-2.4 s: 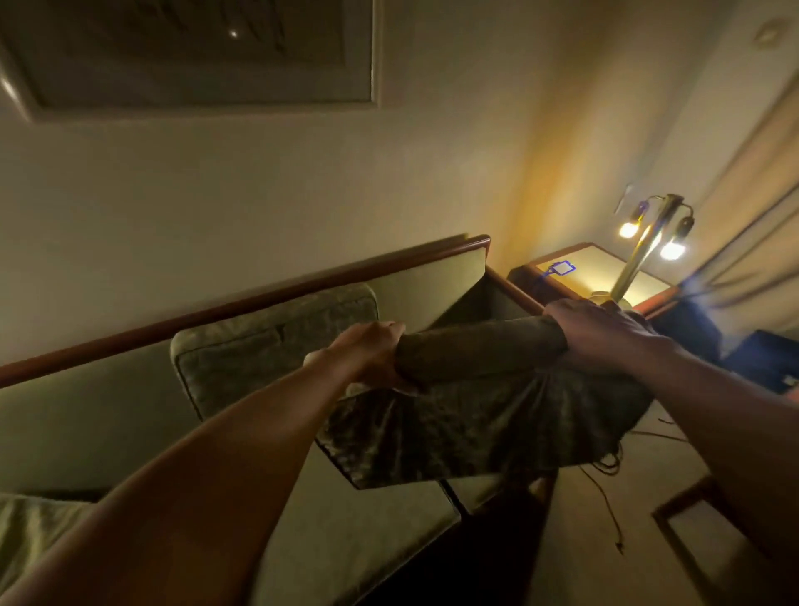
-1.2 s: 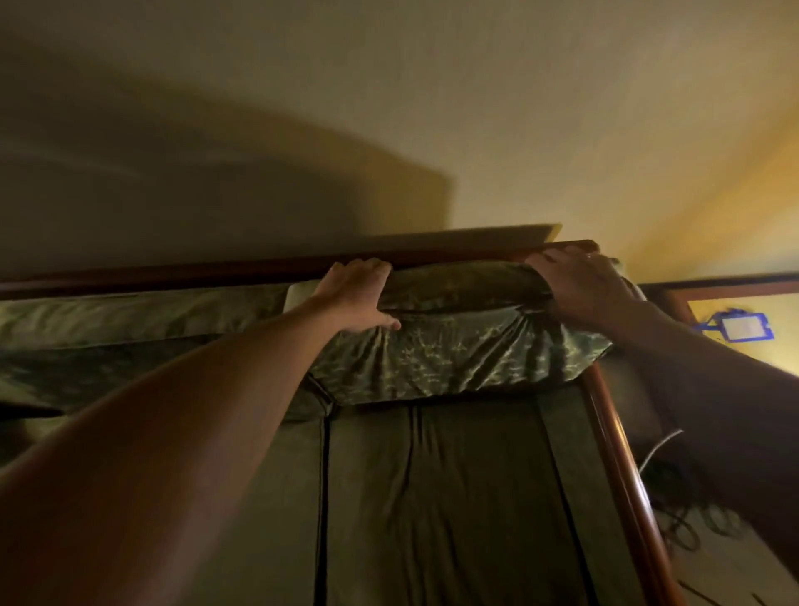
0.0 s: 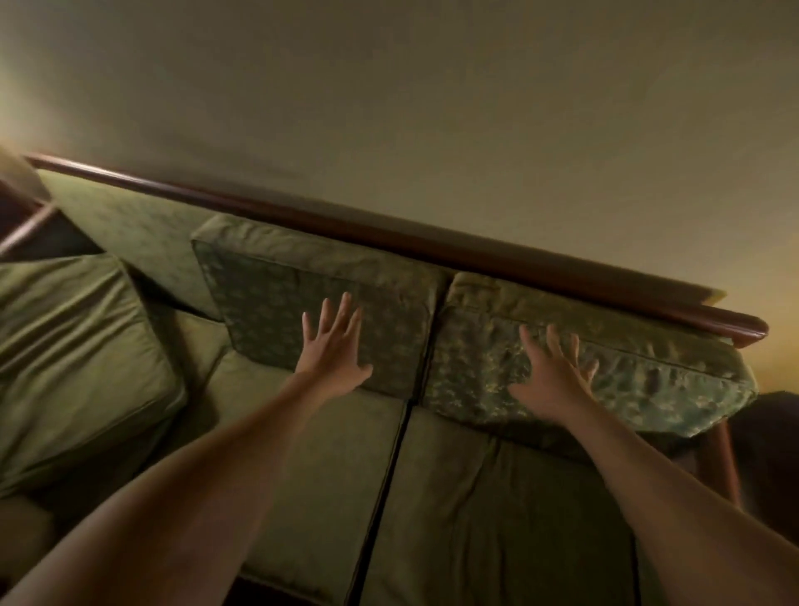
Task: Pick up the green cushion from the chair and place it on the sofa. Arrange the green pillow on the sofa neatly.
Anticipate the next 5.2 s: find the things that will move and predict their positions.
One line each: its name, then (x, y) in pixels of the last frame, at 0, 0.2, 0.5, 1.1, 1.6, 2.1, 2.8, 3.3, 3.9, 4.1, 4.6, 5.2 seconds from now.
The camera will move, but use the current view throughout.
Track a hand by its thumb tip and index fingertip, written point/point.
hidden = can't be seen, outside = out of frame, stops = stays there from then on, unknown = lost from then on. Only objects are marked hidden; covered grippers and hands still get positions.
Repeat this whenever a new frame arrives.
wrinkled green back cushion: (69, 362) (69, 362) (69, 362) (69, 362) (69, 362) (73, 364) (115, 362) (111, 352) (26, 352) outside (2, 252) (21, 217)
left hand: (372, 363)/(357, 300) (231, 402)/(206, 335) outside outside outside (69, 287)/(76, 265) (45, 326)/(42, 309) (14, 356)/(21, 374) outside outside outside/(8, 217) (25, 211)/(42, 190)
right hand: (509, 382)/(526, 319) (365, 381)/(383, 312) (84, 422)/(121, 338) outside/(30, 332) (89, 319)/(126, 291) (126, 340)/(162, 336) (156, 328)/(173, 316) (67, 413)/(104, 384) (31, 435)/(49, 414) (27, 379)/(30, 362) (46, 250)/(102, 235) (85, 230)/(106, 208)

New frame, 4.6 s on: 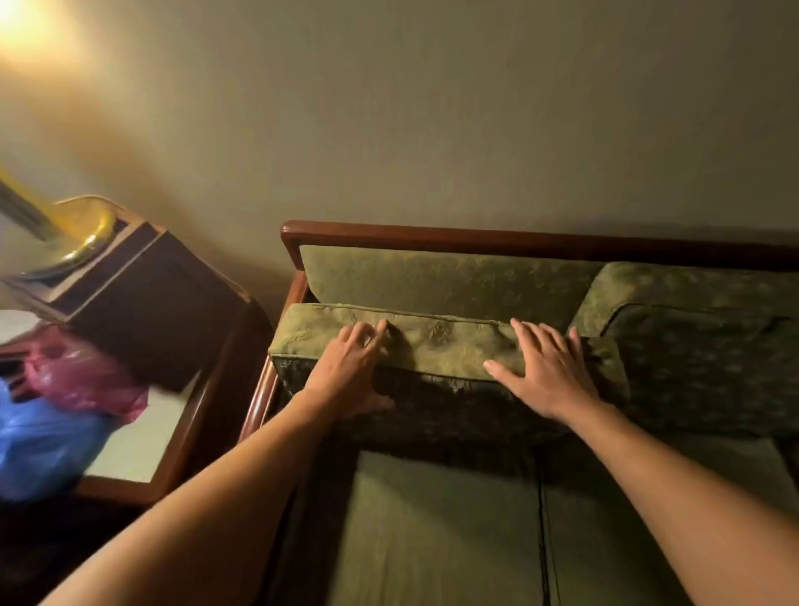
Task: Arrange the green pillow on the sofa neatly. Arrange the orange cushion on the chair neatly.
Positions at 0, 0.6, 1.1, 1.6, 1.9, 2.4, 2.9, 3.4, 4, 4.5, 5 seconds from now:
wrinkled green back cushion: (443, 372) (425, 318) (435, 300) (438, 311) (438, 311) (438, 311) hidden hidden hidden hidden hidden
left hand: (394, 400)/(384, 319) (371, 305)/(377, 274) (400, 313)/(388, 250) (419, 319)/(415, 255) (669, 390)/(679, 307) unknown
right hand: (489, 357)/(516, 320) (475, 317)/(487, 283) (491, 313)/(528, 265) (588, 359)/(618, 298) outside unknown

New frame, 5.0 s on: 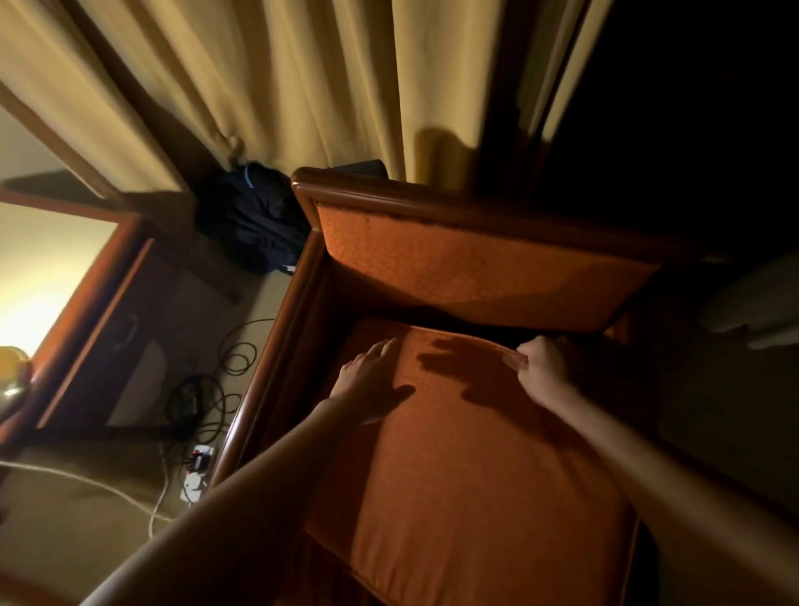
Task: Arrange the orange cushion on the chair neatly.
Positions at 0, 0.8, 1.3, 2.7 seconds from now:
orange cushion: (474, 469) (447, 516) (443, 511) (468, 322)
left hand: (415, 386)/(397, 330) (348, 433)/(360, 332) (314, 451)/(338, 362) (377, 342)/(374, 260)
right hand: (517, 364)/(521, 376) (511, 548)/(536, 486) (499, 531)/(540, 441) (533, 347)/(564, 270)

